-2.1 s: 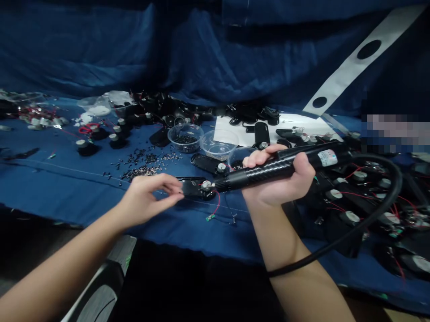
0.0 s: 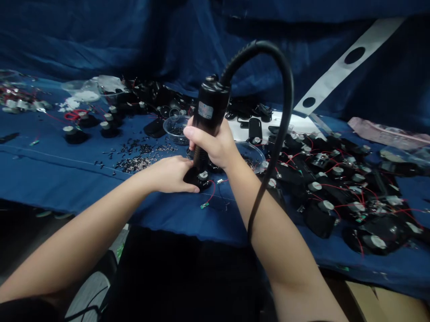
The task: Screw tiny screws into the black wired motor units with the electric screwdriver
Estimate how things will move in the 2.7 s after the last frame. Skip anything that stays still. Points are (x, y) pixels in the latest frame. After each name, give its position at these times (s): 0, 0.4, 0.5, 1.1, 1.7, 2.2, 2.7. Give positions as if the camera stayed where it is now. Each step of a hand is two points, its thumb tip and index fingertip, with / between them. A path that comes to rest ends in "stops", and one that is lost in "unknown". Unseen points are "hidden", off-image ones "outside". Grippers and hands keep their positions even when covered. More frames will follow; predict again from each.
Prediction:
black electric screwdriver: (208, 121) (210, 122) (214, 123) (215, 122) (220, 126) (345, 163) (245, 224)
black wired motor unit: (196, 179) (200, 181) (199, 181) (196, 178) (195, 178) (192, 177) (186, 180)
left hand: (198, 188)/(194, 172) (203, 190)/(201, 174) (202, 190)/(202, 176) (198, 189)/(192, 177) (198, 190)/(192, 177) (199, 189)/(202, 166) (180, 178)/(179, 165)
right hand: (179, 130)/(192, 139) (185, 125)/(189, 134) (187, 124)/(190, 132) (187, 125)/(195, 129) (197, 128)/(201, 128) (352, 182)/(277, 140) (246, 221)/(229, 210)

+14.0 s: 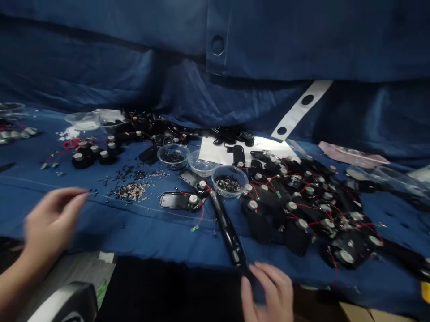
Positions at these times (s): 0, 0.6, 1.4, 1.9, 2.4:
black electric screwdriver: (226, 228) (223, 213) (245, 203) stops
black wired motor unit: (181, 201) (188, 194) (171, 215) (211, 261) (247, 253)
black wired motor unit: (195, 182) (195, 182) (186, 182) (231, 285) (252, 239)
left hand: (111, 190)/(112, 183) (180, 183)/(190, 184) (166, 185)/(178, 190) (215, 230)/(243, 239) (207, 214)/(233, 205)
right hand: (238, 271)/(240, 262) (228, 239)/(223, 218) (236, 223)/(233, 205) (217, 265)/(222, 205) (252, 248)/(247, 226)

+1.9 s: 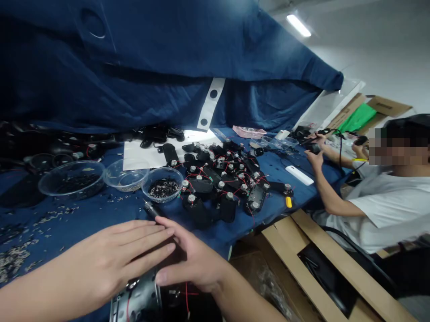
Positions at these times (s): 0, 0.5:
black wired motor unit: (141, 300) (184, 257)
black wired motor unit: (176, 300) (191, 237)
left hand: (144, 258)/(176, 248) (136, 241)/(159, 219)
right hand: (148, 299)/(155, 219) (186, 252)/(184, 228)

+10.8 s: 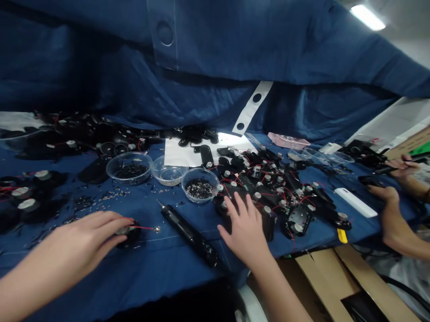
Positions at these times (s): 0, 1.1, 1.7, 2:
left hand: (127, 237)/(136, 227) (140, 232)/(145, 219) (137, 233)/(142, 224) (131, 218)/(136, 207)
right hand: (224, 221)/(225, 197) (222, 174)/(224, 157) (211, 162)/(218, 153) (194, 180)/(200, 172)

